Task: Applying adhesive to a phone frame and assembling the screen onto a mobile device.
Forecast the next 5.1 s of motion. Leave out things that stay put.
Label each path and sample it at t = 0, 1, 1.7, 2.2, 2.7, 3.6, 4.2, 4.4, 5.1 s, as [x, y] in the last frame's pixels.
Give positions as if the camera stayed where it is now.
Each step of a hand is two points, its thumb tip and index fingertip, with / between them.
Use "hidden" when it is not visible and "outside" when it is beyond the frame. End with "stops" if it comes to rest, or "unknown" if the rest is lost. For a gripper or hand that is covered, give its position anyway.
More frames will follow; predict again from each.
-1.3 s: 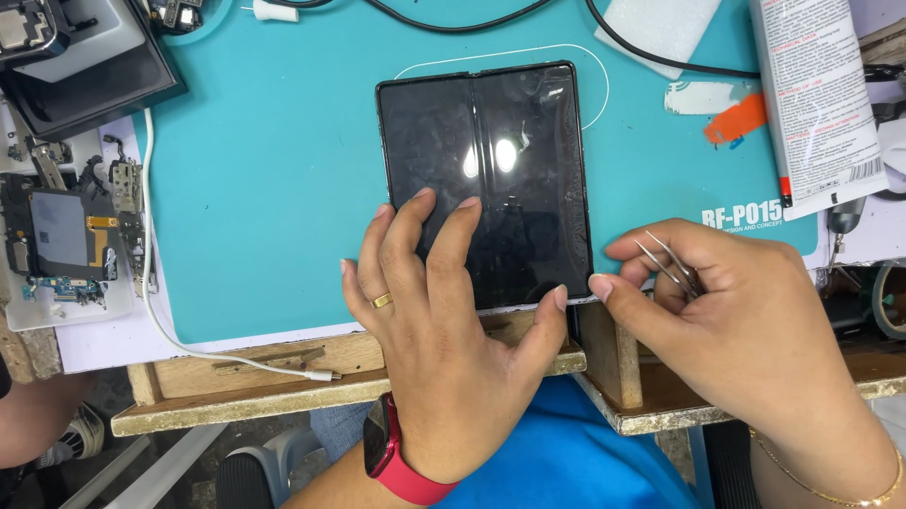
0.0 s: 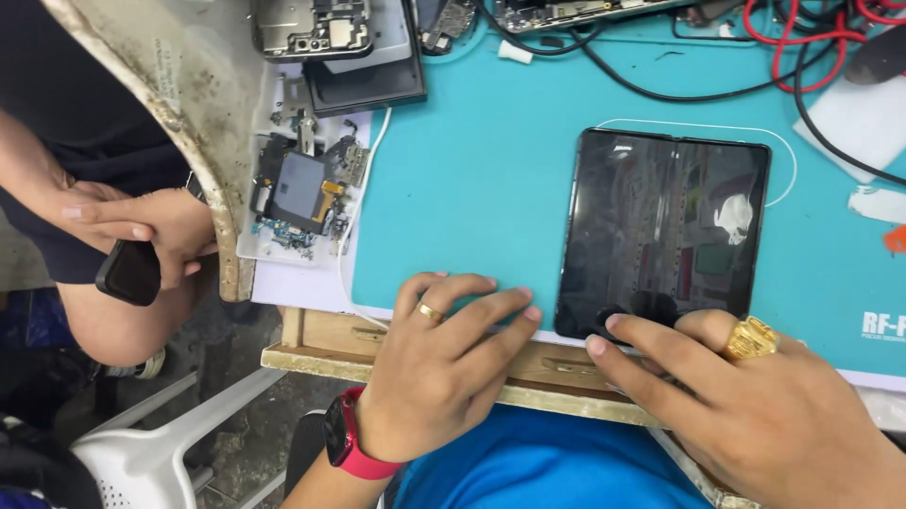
metal tweezers: hidden hidden [605, 293] [634, 216] [703, 109] [750, 113] [903, 126] [870, 192] [878, 169]
left hand: [512, 339]/[537, 313] [506, 336]/[531, 310] [500, 335]/[528, 311] [496, 335]/[527, 312] [523, 238]/[551, 193] [660, 115]/[694, 96] [690, 124]/[711, 89] [693, 126]/[719, 91] [704, 125]/[729, 79]
right hand: [665, 391]/[602, 343] [644, 362]/[596, 318] [641, 283]/[616, 277] [657, 217]/[637, 216] [703, 132]/[667, 138] [802, 115]/[765, 70] [855, 124]/[881, 96] [824, 169]/[880, 118] [837, 160]/[882, 98]

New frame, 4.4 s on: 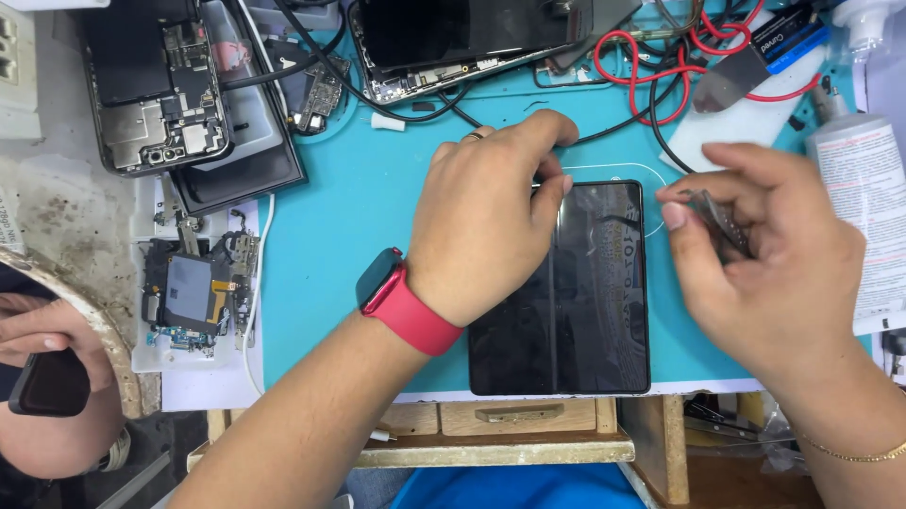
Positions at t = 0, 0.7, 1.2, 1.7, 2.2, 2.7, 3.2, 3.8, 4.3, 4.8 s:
metal tweezers: [719, 225] [718, 205] [575, 174] [572, 185] stops
left hand: [554, 182]/[568, 148] [560, 183]/[572, 139] [524, 186]/[550, 153] [520, 181]/[548, 144] [520, 181]/[547, 143] [521, 175]/[547, 147] [516, 170]/[550, 153] [511, 177]/[551, 158] stops
right hand: [679, 206]/[712, 157] [684, 200]/[707, 141] [638, 176]/[592, 167] [636, 181]/[589, 180] stops

